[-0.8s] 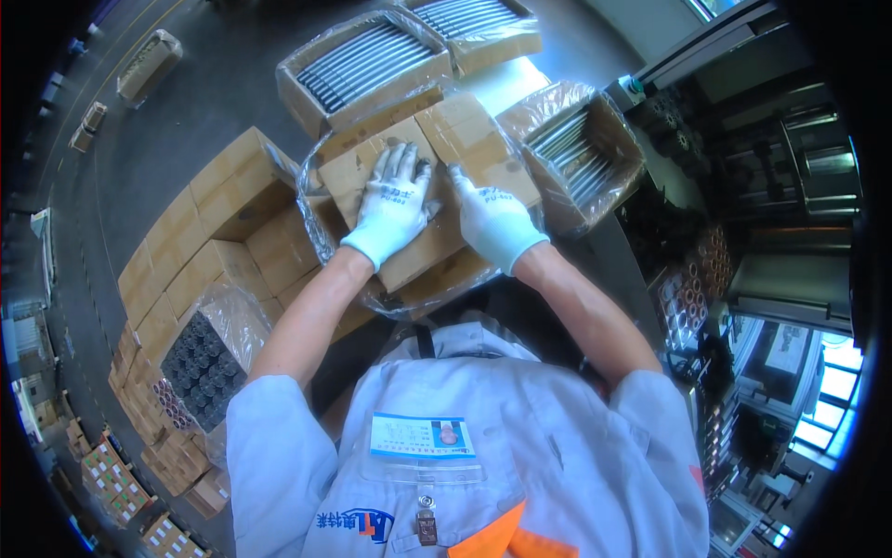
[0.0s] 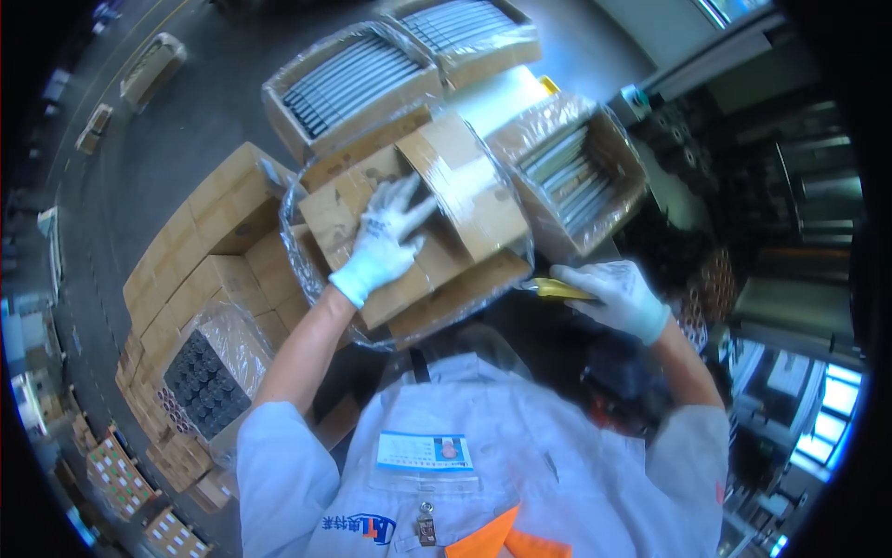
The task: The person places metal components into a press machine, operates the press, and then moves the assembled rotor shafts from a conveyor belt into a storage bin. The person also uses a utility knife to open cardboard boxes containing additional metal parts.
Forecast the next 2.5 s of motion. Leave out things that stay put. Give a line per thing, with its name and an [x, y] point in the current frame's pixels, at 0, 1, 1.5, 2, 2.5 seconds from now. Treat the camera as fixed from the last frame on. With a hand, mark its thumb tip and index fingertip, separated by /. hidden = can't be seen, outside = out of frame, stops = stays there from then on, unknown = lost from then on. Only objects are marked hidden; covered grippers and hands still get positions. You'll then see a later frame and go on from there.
taped brown cardboard box: [414, 216] [411, 215] [414, 218] [396, 223] [402, 228]
yellow utility knife: [560, 289] [464, 101] [462, 198] [424, 208] [353, 76]
left hand: [415, 239]/[433, 199] [425, 239]/[457, 218] [336, 188]/[350, 169] [352, 218]/[359, 195] [349, 230]/[348, 199]
right hand: [578, 298]/[556, 273] [478, 105]/[462, 97] [501, 191]/[474, 185] [448, 214]/[431, 200] [372, 87]/[376, 87]

